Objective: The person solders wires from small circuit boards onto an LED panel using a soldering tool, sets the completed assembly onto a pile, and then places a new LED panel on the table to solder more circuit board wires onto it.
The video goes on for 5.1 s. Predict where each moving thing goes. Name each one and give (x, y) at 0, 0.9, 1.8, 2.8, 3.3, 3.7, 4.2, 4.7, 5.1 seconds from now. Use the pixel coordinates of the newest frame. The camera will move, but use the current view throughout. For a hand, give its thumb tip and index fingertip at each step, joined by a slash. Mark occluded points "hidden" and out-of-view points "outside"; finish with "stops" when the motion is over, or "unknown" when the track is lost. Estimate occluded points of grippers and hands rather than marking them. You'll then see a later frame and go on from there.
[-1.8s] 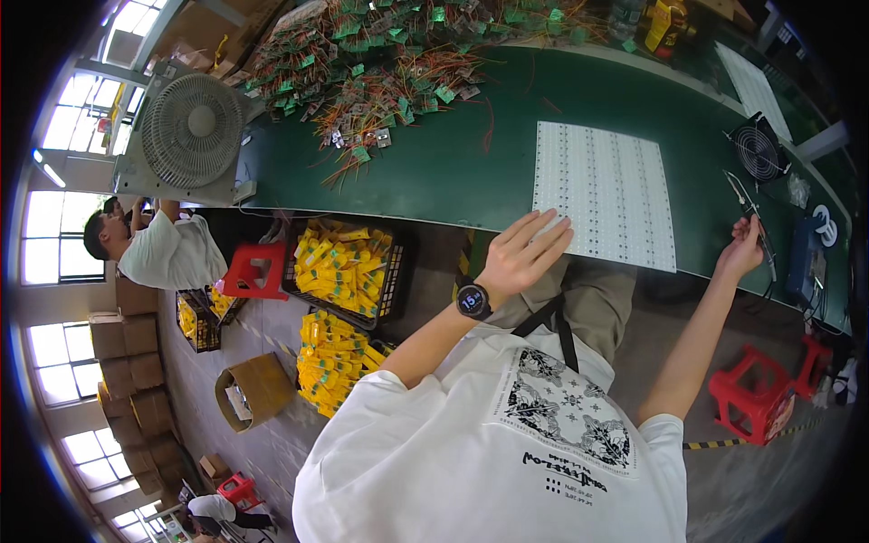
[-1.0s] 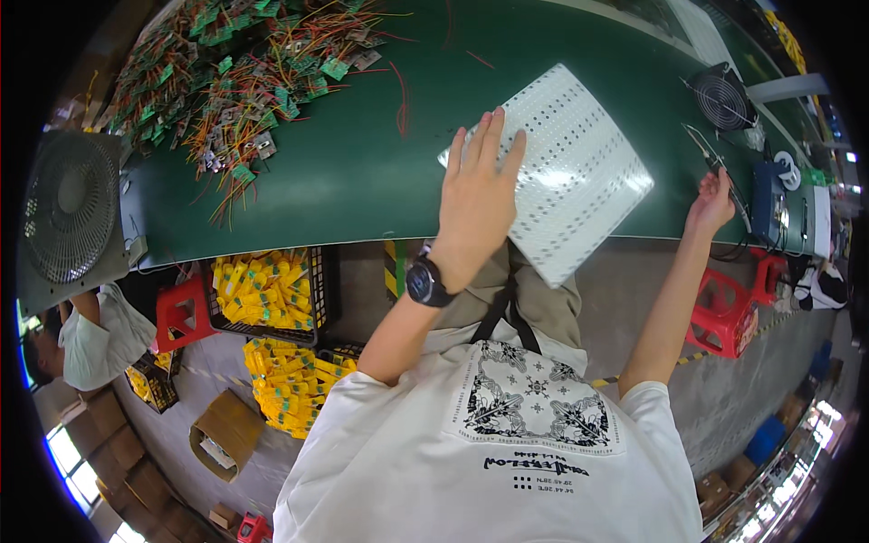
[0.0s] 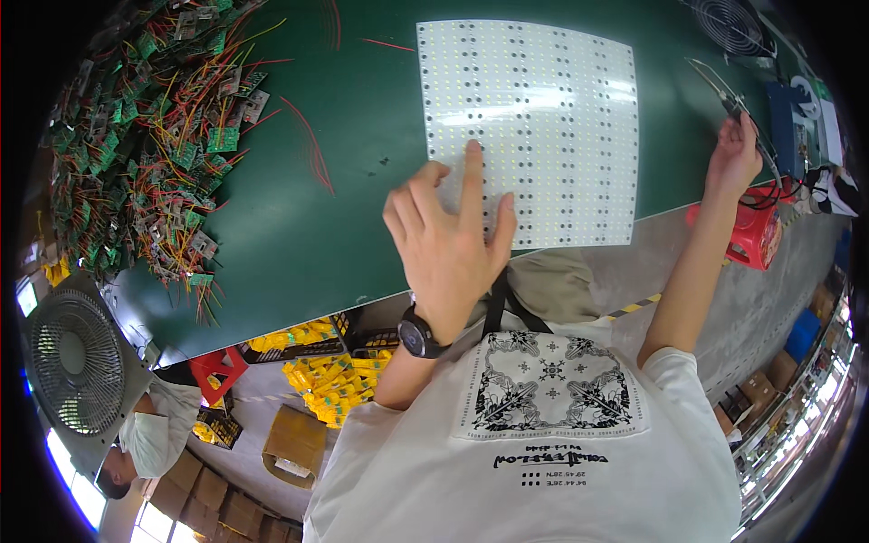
white LED panel: (532, 133) (615, 105) (610, 91) stops
soldering iron with solder feeder: (737, 111) outside outside stops
long loose red wire: (335, 24) (335, 24) (335, 24) (335, 24) outside (305, 12) outside outside hidden
left hand: (498, 197)/(474, 151) (608, 183)/(592, 129) (251, 84)/(202, 68) outside (344, 33)/(328, 45) (318, 35)/(301, 50) (310, 12)/(301, 4) (314, 9)/(310, 4) unknown
right hand: (745, 120)/(742, 114) outside outside stops

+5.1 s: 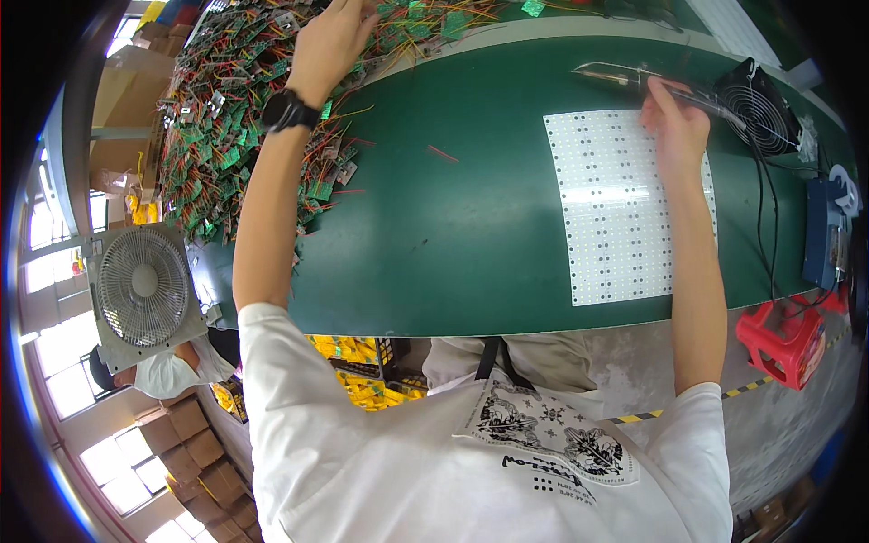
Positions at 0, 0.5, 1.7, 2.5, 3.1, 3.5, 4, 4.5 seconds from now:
bunch of wired circuit boards: (272, 209) (272, 209) (300, 198) (362, 163) (356, 171) stops
small grey-backed circuit board with wires: hidden hidden hidden (211, 236) (229, 231) (255, 254) (275, 256) (286, 245)
left hand: (373, 15)/(367, 5) (442, 161)/(437, 147) (346, 174)/(312, 154) (297, 212)/(273, 194) (230, 232)/(230, 239) (252, 255)/(247, 248) (278, 259)/(269, 252) (274, 268)/(267, 262)
right hand: (652, 83)/(650, 81) (653, 82)/(651, 82) (663, 82)/(661, 78) (670, 84)/(666, 82) (670, 87)/(666, 83) (670, 86)/(665, 83) (670, 85)/(665, 82) (677, 85)/(674, 83)

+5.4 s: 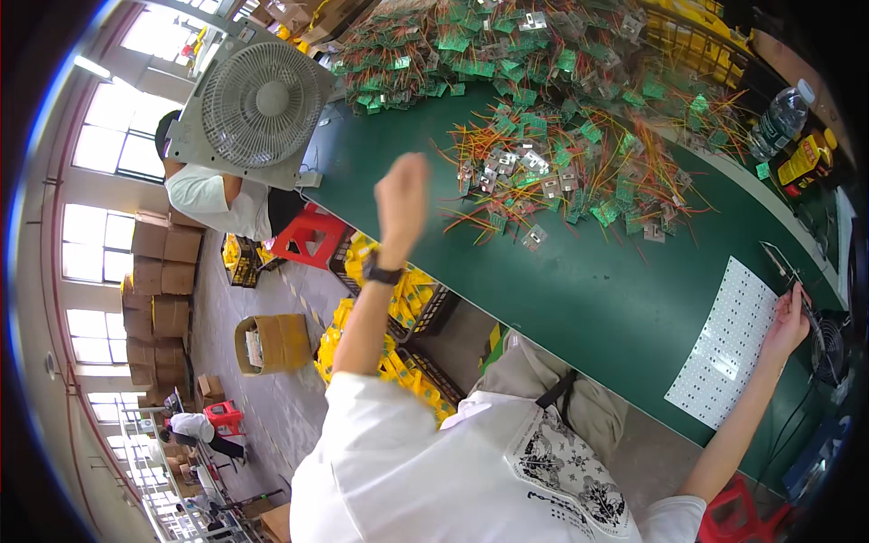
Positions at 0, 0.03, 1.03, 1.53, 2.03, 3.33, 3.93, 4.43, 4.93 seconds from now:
small green circuit board with wires: (633, 223) (633, 223) (633, 223) (622, 240) (632, 257) stops
left hand: (414, 166)/(416, 168) (454, 155)/(453, 156) (609, 242)/(605, 228) (625, 244)/(608, 226) (670, 404)/(675, 398) (709, 534)/(717, 506) (697, 491)/(712, 459) (552, 531)/(525, 538) (601, 491)/(601, 492)

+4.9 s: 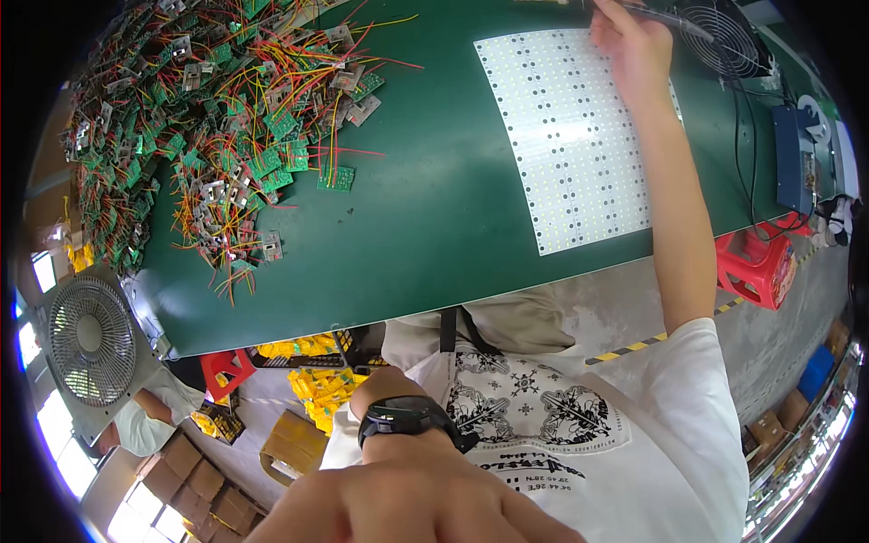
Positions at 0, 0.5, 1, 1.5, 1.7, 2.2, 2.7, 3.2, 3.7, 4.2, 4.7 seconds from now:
soldering iron with solder feeder: (611, 5) (620, 10) (606, 8) (606, 7) (616, 4) outside (616, 18) (633, 7) (595, 36) (592, 43) (587, 44)
small green circuit board with wires: (335, 178) (335, 178) (335, 178) (351, 194) (354, 219) hidden hidden hidden hidden hidden hidden
left hand: outside (344, 532)/(334, 539) (365, 310)/(354, 313) (345, 182)/(332, 175) (350, 190)/(345, 187) (462, 71)/(459, 71) (471, 63)/(465, 61) (463, 64)/(466, 51) (460, 67)/(461, 57) stops
right hand: outside/(602, 4) outside/(608, 5) (602, 6)/(601, 6) (606, 2)/(601, 2) (612, 4)/(608, 2) outside (610, 20)/(613, 10) (646, 6)/outside (609, 31)/(608, 19) (602, 41)/(602, 26) (598, 42)/(597, 27)

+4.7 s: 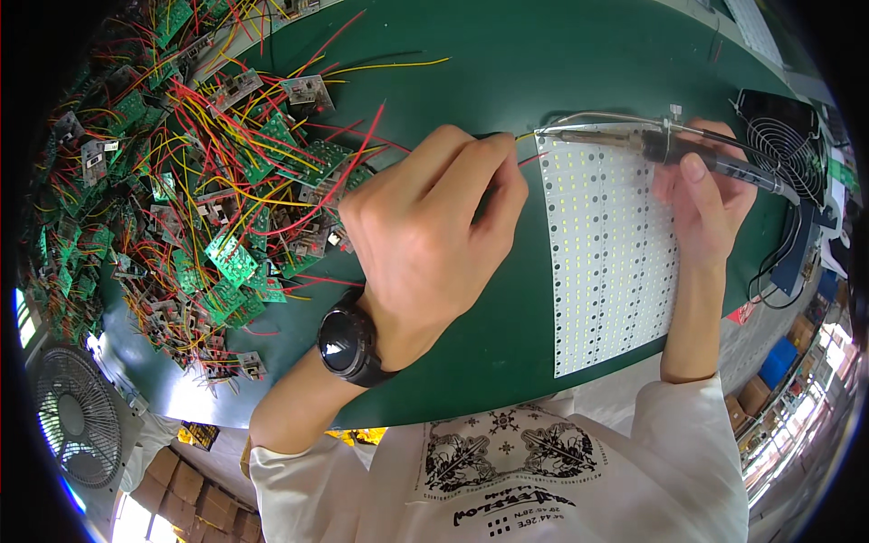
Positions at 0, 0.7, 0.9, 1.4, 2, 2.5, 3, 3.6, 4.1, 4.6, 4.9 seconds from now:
soldering iron with solder feeder: (665, 145) (666, 145) (667, 145) (677, 142) (684, 131) (676, 143) (666, 146) (664, 145) (667, 145) (678, 130) (687, 118)
left hand: (492, 159)/(500, 148) (490, 160)/(500, 152) (488, 160)/(497, 152) (491, 161)/(499, 151) (539, 194)/(541, 177) (511, 163)/(505, 162) (505, 166)/(506, 162) (506, 166)/(506, 162) (507, 168)/(505, 161) (513, 163)/(508, 158) (524, 167)/(535, 145)
right hand: (684, 156)/(681, 121) (685, 152)/(683, 121) (689, 154)/(684, 119) (704, 148)/(692, 114) (706, 135)/(692, 109) (698, 145)/(688, 122) (692, 151)/(680, 122) (691, 158)/(676, 123) (692, 154)/(678, 124) (703, 138)/(688, 111) (703, 118)/(691, 98)

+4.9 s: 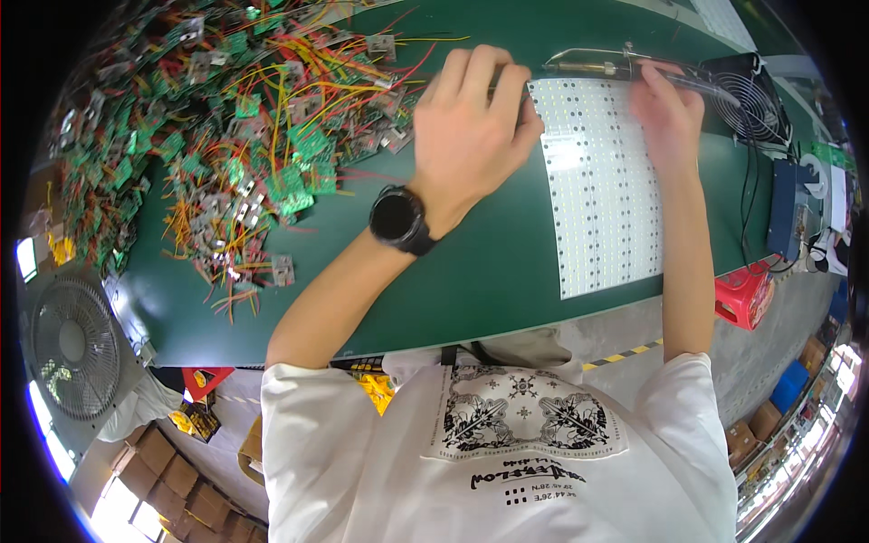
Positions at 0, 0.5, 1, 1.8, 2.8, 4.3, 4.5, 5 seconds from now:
white LED panel: (607, 185) (603, 182) (619, 199) (617, 225) stops
soldering iron with solder feeder: (641, 72) (646, 64) (682, 97) (680, 112) hidden (688, 142) (687, 139) (692, 146)
small green circuit board with wires: hidden hidden hidden hidden (242, 222) (516, 182) (524, 160) (549, 169)
left hand: (517, 101)/(521, 81) (596, 265)/(611, 226) (592, 278)/(606, 243) (302, 189)/(263, 192) (248, 234)/(239, 224) (521, 183)/(516, 176) (526, 147)/(525, 144) (540, 155)/(538, 149)
right hand: (651, 68)/(642, 57) (644, 60)/(637, 56) (681, 95)/(675, 88) (687, 107)/(685, 101) unknown

